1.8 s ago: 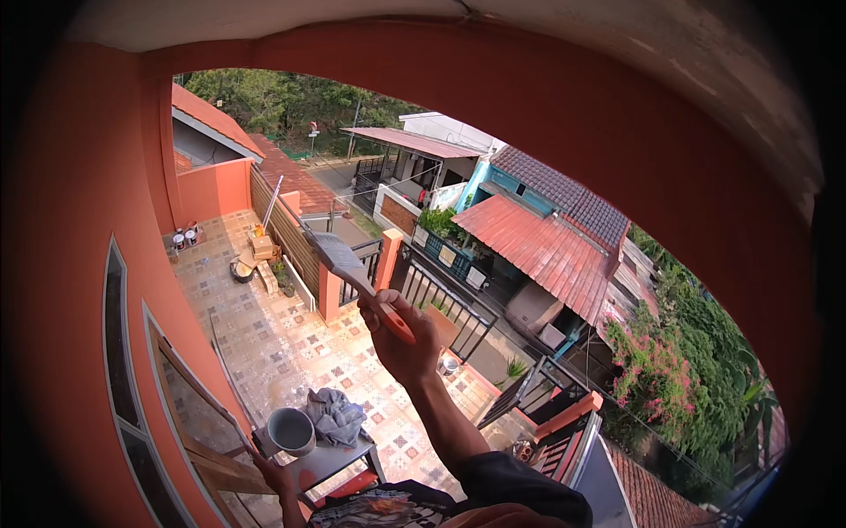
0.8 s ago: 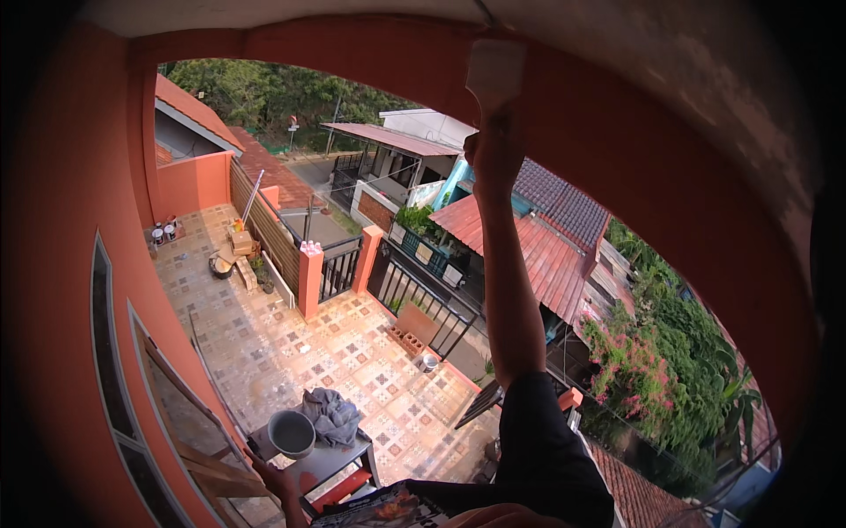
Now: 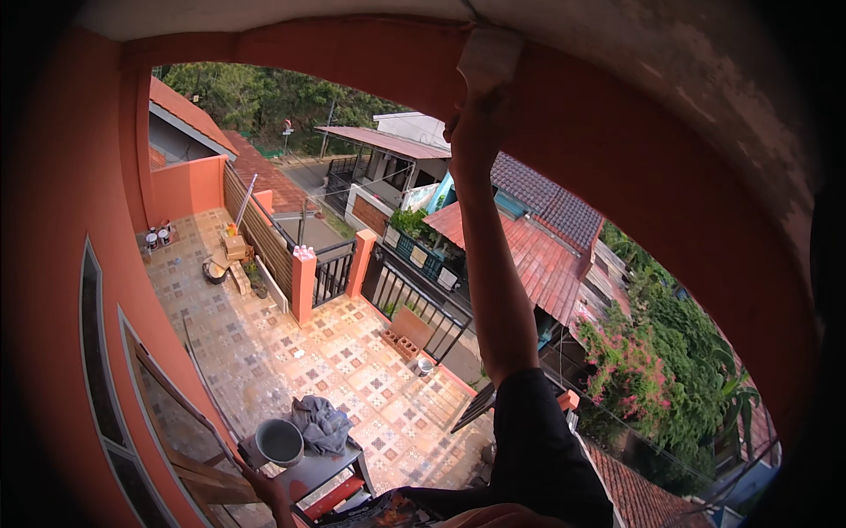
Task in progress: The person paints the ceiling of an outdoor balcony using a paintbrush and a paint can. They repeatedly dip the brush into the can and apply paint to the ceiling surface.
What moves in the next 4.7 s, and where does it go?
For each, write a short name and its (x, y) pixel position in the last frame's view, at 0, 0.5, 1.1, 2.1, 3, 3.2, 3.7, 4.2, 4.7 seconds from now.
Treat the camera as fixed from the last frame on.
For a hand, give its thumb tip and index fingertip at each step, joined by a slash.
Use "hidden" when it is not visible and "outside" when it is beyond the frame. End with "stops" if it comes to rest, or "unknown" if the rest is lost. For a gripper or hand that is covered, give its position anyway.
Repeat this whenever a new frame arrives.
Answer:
wide paintbrush with orange handle: (485, 79) (487, 76) (469, 59) (470, 34) (479, 34) (481, 28) (496, 32) (514, 39) (534, 46)
small round paint can: (279, 442) (280, 442) (273, 441) (258, 437) (256, 440) (256, 435) stops
left hand: (266, 470)/(233, 457) (266, 468)/(233, 458) (259, 472)/(228, 455) (251, 469)/(221, 453) stops
right hand: (465, 92)/(480, 87) (475, 85)/(478, 85) (439, 60)/(448, 56) (433, 37)/(453, 38) (449, 36)/(468, 38) (457, 32)/(473, 33) (466, 41)/(494, 37) (489, 48)/(512, 43) (512, 56)/(526, 48)

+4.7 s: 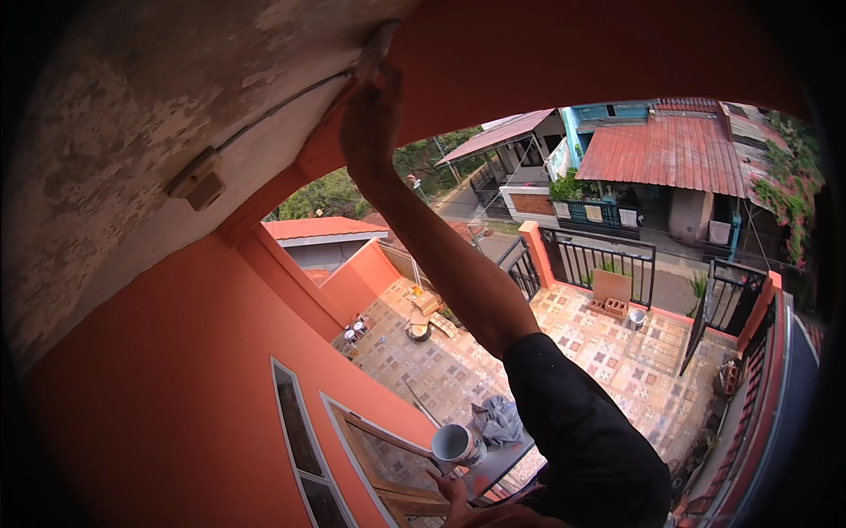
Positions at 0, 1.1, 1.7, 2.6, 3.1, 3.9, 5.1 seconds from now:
wide paintbrush with orange handle: (371, 61) (391, 43) (408, 28) (431, 10) outside outside outside
right hand: (366, 88)/(373, 66) (393, 67)/(396, 48) (409, 53)/(411, 33) (429, 42)/(435, 8) (462, 31)/(459, 4) (488, 20)/outside outside

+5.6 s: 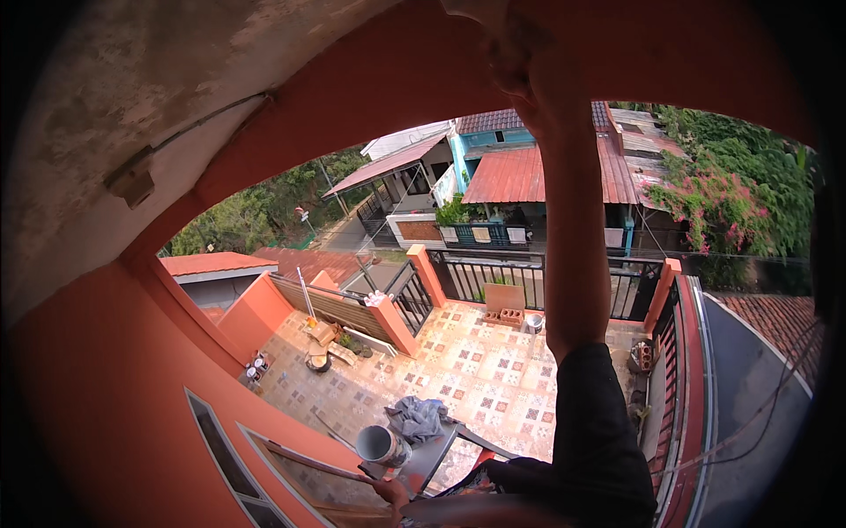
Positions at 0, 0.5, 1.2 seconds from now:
wide paintbrush with orange handle: (486, 13) (521, 5) outside
right hand: (514, 21)/(491, 15) (542, 12)/(517, 1) (603, 10)/(577, 3)

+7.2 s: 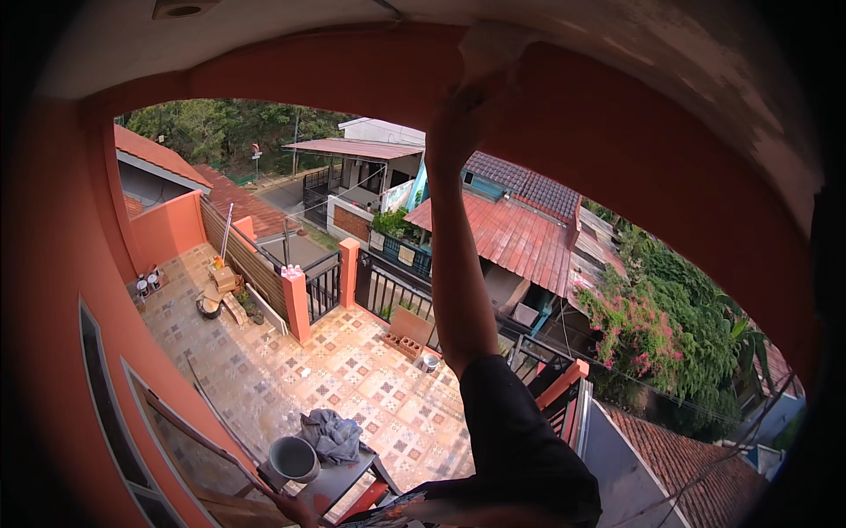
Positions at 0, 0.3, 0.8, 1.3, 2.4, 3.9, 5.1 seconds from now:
wide paintbrush with orange handle: (486, 63) (457, 57) (405, 58) (373, 79) (379, 69) (343, 61) (325, 376)
right hand: (460, 87)/(502, 73) (429, 80)/(474, 65) (394, 71)/(423, 52) (373, 104)/(391, 75) (356, 94)/(381, 71) (336, 96)/(343, 79) (344, 386)/(344, 381)

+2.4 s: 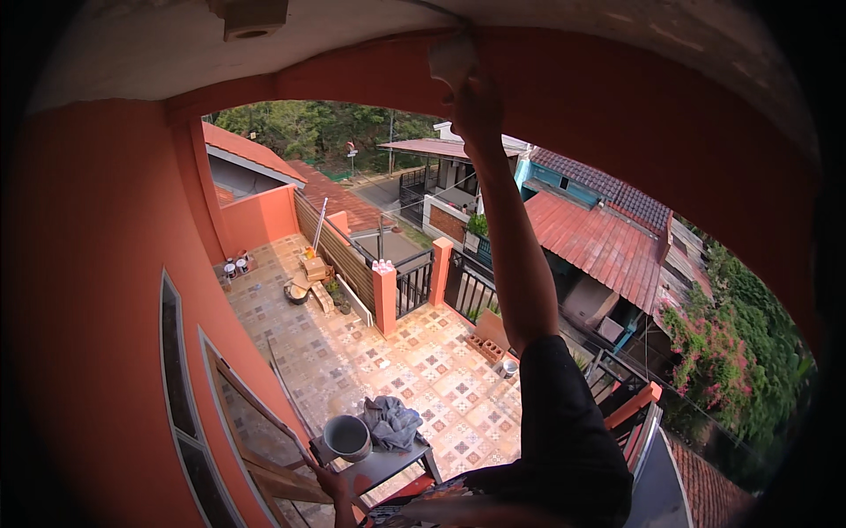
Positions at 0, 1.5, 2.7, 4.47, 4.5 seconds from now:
wide paintbrush with orange handle: (456, 71) (417, 66) (395, 363) (281, 396) (278, 395)
gray cloth rag: (391, 422) (391, 422) (391, 422) (411, 411) (413, 408)
left hand: (332, 471)/(301, 455) (329, 465)/(298, 453) (326, 464)/(304, 456) (286, 407)/(299, 405) (285, 407)/(297, 406)
right hand: (436, 96)/(459, 73) (414, 99)/(419, 82) (411, 374)/(413, 370) (433, 383)/(428, 386) (437, 378)/(432, 381)

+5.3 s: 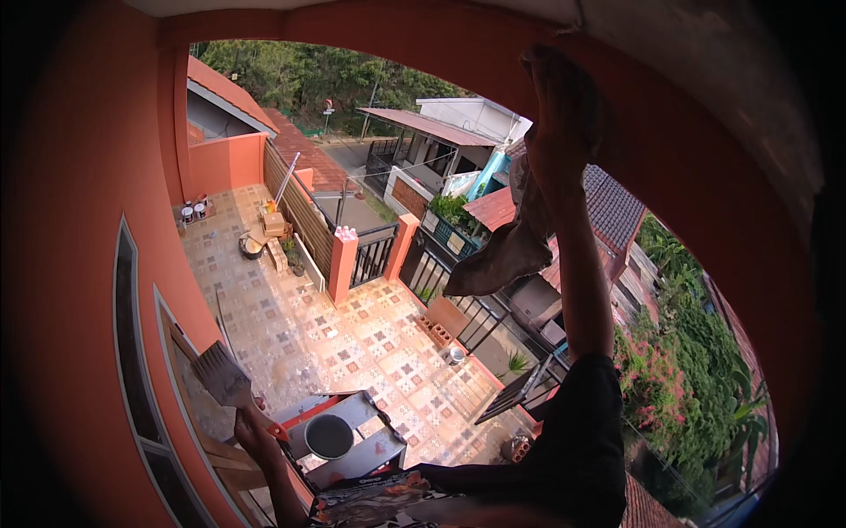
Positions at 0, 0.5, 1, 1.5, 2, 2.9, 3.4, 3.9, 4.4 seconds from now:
gray cloth rag: (522, 224) (530, 169) (525, 159) (446, 190) (527, 141) (494, 143) (417, 252) (464, 220) (533, 197)
right hand: (548, 112)/(539, 68) (538, 55)/(530, 47) (543, 43)/(537, 32) (478, 99)/(476, 88) (556, 55)/(549, 42) (522, 57)/(520, 43) (456, 140)/(445, 138) (524, 128)/(514, 120) (562, 89)/(579, 77)

